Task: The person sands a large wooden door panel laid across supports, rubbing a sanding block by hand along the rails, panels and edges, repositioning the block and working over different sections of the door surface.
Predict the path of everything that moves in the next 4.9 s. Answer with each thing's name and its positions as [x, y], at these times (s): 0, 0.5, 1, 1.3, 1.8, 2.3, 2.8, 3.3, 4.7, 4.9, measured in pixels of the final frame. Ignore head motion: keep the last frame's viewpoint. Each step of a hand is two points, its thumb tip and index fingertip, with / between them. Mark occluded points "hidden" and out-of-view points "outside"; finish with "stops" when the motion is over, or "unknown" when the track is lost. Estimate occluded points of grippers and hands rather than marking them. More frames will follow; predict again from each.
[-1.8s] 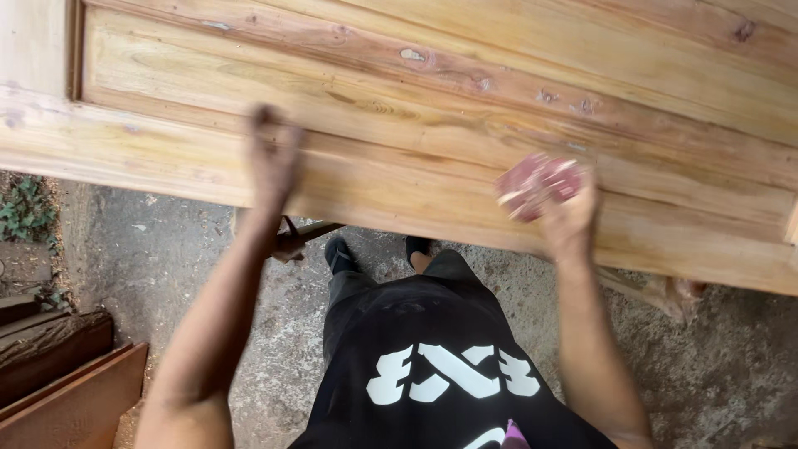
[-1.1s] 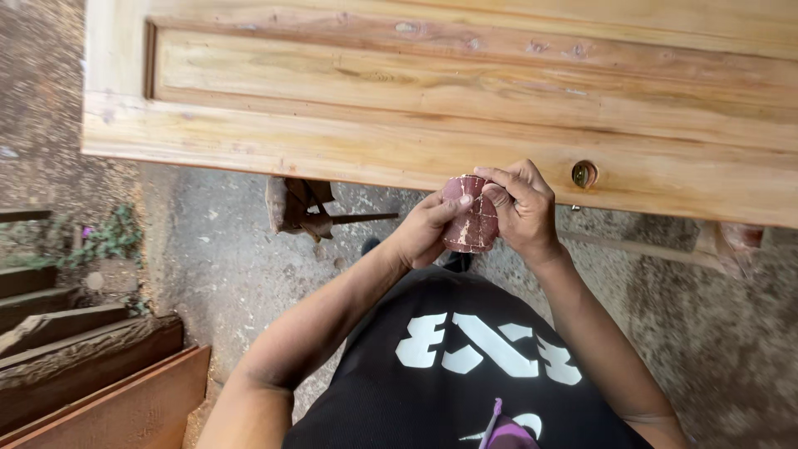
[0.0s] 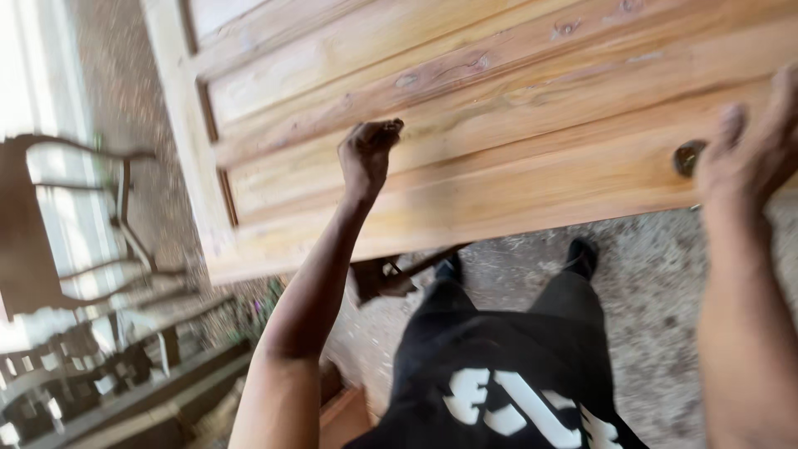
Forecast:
folded reddish-brown sandpaper: [389, 128] [437, 108] [414, 109] [420, 106] [429, 102] [514, 74] hidden hidden hidden hidden
left hand: [402, 130]/[398, 119] [423, 119]/[421, 109] [451, 98]/[458, 83] [450, 97]/[451, 89] [462, 84]/[460, 82] [516, 70]/[513, 64] [546, 61]/[539, 59] [571, 53]/[579, 39] [686, 33]/outside [707, 12]/outside

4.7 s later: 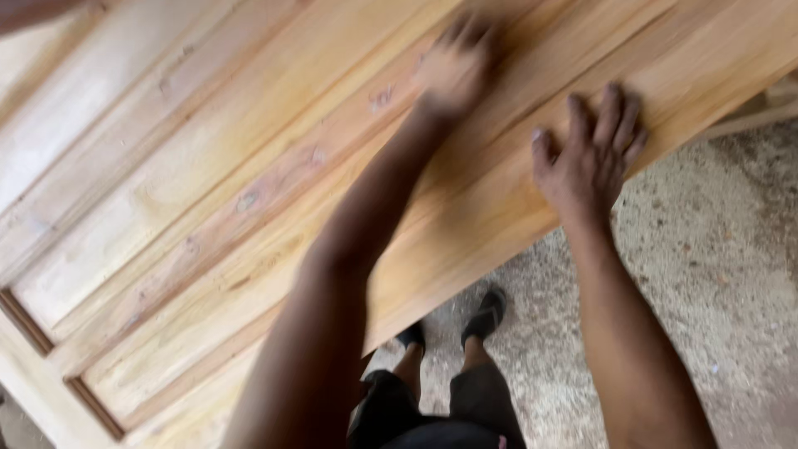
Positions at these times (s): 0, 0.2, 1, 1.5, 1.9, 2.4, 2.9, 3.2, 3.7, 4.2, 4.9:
folded reddish-brown sandpaper: hidden hidden [357, 172] [317, 196] hidden hidden hidden hidden hidden hidden [444, 240]
left hand: [484, 69]/[485, 22] [492, 47]/[510, 9] [355, 185]/[359, 162] [336, 197]/[335, 184] [439, 109]/[438, 110] [370, 139]/[363, 130] [431, 90]/[429, 79] [498, 52]/[504, 29] [478, 61]/[476, 53] outside [424, 225]/[425, 235]
right hand: [540, 135]/[576, 103] [541, 130]/[580, 96] [568, 127]/[597, 97] [568, 135]/[595, 105] [547, 128]/[584, 95] [519, 145]/[552, 109] outside outside outside [696, 5]/outside [657, 31]/outside

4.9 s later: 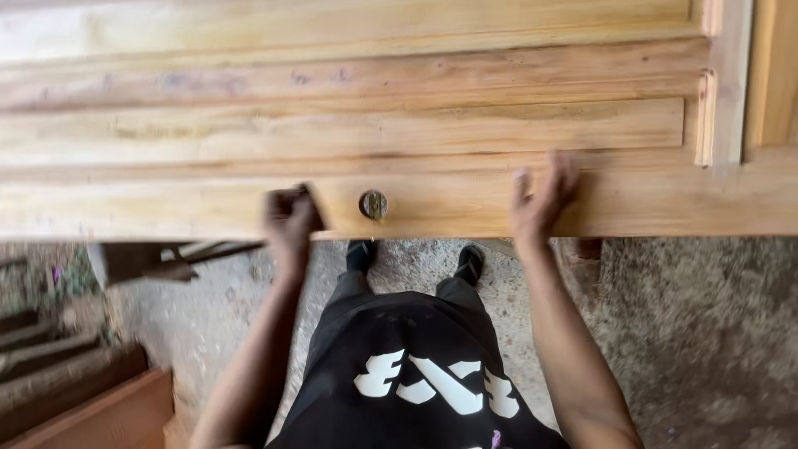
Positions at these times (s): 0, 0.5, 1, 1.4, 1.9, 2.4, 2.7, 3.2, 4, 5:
folded reddish-brown sandpaper: [309, 212] [424, 236] [538, 158] [520, 143] [498, 124] [475, 104] hidden hidden [531, 87] [590, 79]
left hand: [302, 193]/[298, 200] [423, 240]/[413, 219] [331, 182]/[298, 176] [320, 172]/[283, 171] [321, 175]/[284, 174] [321, 174]/[286, 174] [320, 178]/[287, 178] [323, 176]/[290, 161] [329, 174]/[290, 160] [331, 175]/[294, 161]
right hand: [513, 171]/[546, 146] [434, 245]/[425, 220] [527, 172]/[528, 162] [420, 188]/[412, 175] [428, 162]/[425, 153] [495, 105]/[488, 97] [454, 100]/[449, 96] [425, 110]/[424, 105] [520, 89]/[521, 85] [568, 85]/[576, 82]

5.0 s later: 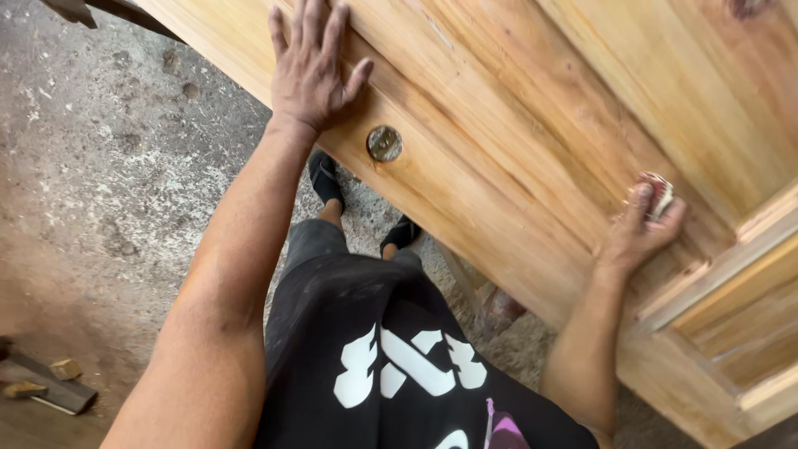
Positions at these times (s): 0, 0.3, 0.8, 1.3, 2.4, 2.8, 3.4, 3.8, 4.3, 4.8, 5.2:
folded reddish-brown sandpaper: [652, 196] [502, 234] [474, 269] [466, 267] [460, 280] [460, 271] [615, 258] [483, 109] [499, 136] [432, 68] [539, 144]
left hand: [367, 61]/[337, 3] [376, 60]/[347, 5] [469, 290]/[485, 248] [458, 279]/[447, 256] [450, 296]/[455, 284] [447, 282]/[446, 258] [405, 148]/[393, 98] [366, 48]/outside [370, 52]/outside [360, 44]/outside [360, 44]/outside
right hand: [634, 184]/[640, 186] [505, 241]/[516, 237] [488, 286]/[478, 264] [471, 281]/[479, 269] [481, 286]/[474, 271] [474, 282]/[478, 265] [612, 254]/[609, 247] [467, 102]/[503, 102] [470, 138]/[484, 116] [442, 110]/[441, 79] [505, 141]/[527, 119]

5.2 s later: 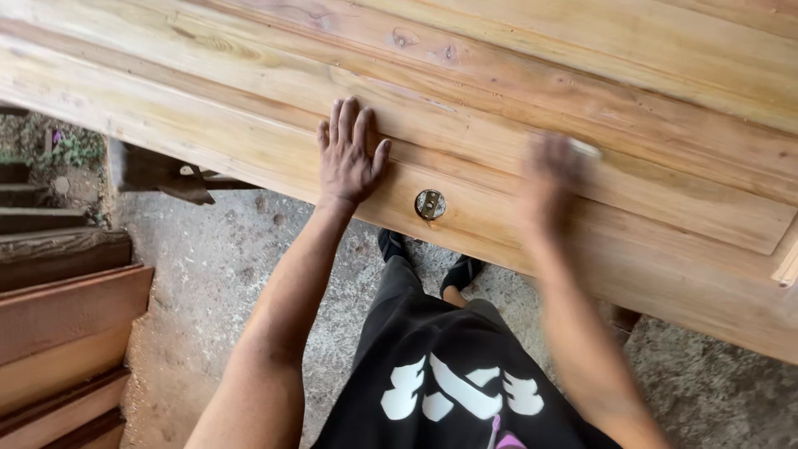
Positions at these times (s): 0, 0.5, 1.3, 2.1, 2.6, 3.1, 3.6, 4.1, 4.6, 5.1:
folded reddish-brown sandpaper: [571, 152] [627, 166] [553, 150] [512, 115] [501, 108] [465, 101] [574, 170] [549, 270] [546, 293] [501, 277]
left hand: [385, 143]/[364, 109] [387, 135]/[362, 100] [393, 141]/[368, 107] [397, 143]/[372, 110] [398, 144]/[373, 108] [398, 142]/[373, 108] [391, 139]/[367, 105] [550, 296]/[558, 251] [548, 294]/[545, 288] [489, 285]/[504, 273]
right hand: [538, 162]/[549, 136] [566, 170]/[571, 148] [534, 158]/[543, 135] [505, 108]/[516, 110] [484, 110]/[496, 113] [466, 98]/[477, 105] [565, 172]/[578, 173] [559, 274]/[563, 271] [561, 286]/[560, 285] [509, 282]/[524, 273]

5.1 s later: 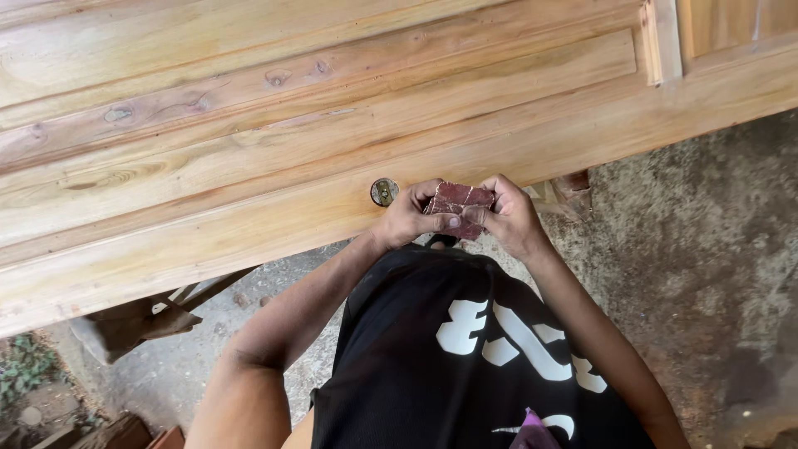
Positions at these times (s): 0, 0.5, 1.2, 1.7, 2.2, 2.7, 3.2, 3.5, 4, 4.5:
folded reddish-brown sandpaper: [459, 210] [490, 188] [455, 205] [358, 143] [326, 145] [342, 146] [361, 141] [578, 72] [593, 71] [579, 92]
left hand: [454, 221]/[459, 205] [446, 187]/[443, 190] [440, 193]/[470, 191] [362, 158]/[383, 130] [342, 160]/[363, 135] [357, 168]/[373, 142] [379, 145]/[407, 129] [539, 105]/[563, 74] [570, 90]/[593, 68] [591, 96]/[610, 76]
right hand: [467, 209]/[474, 196] [517, 179]/[525, 175] [459, 199]/[487, 169] [584, 120]/[620, 102] [579, 141]/[607, 120] [584, 122]/[622, 103] [581, 121]/[616, 108] [582, 124]/[618, 104] [594, 119]/[629, 103] [601, 116]/[632, 97]

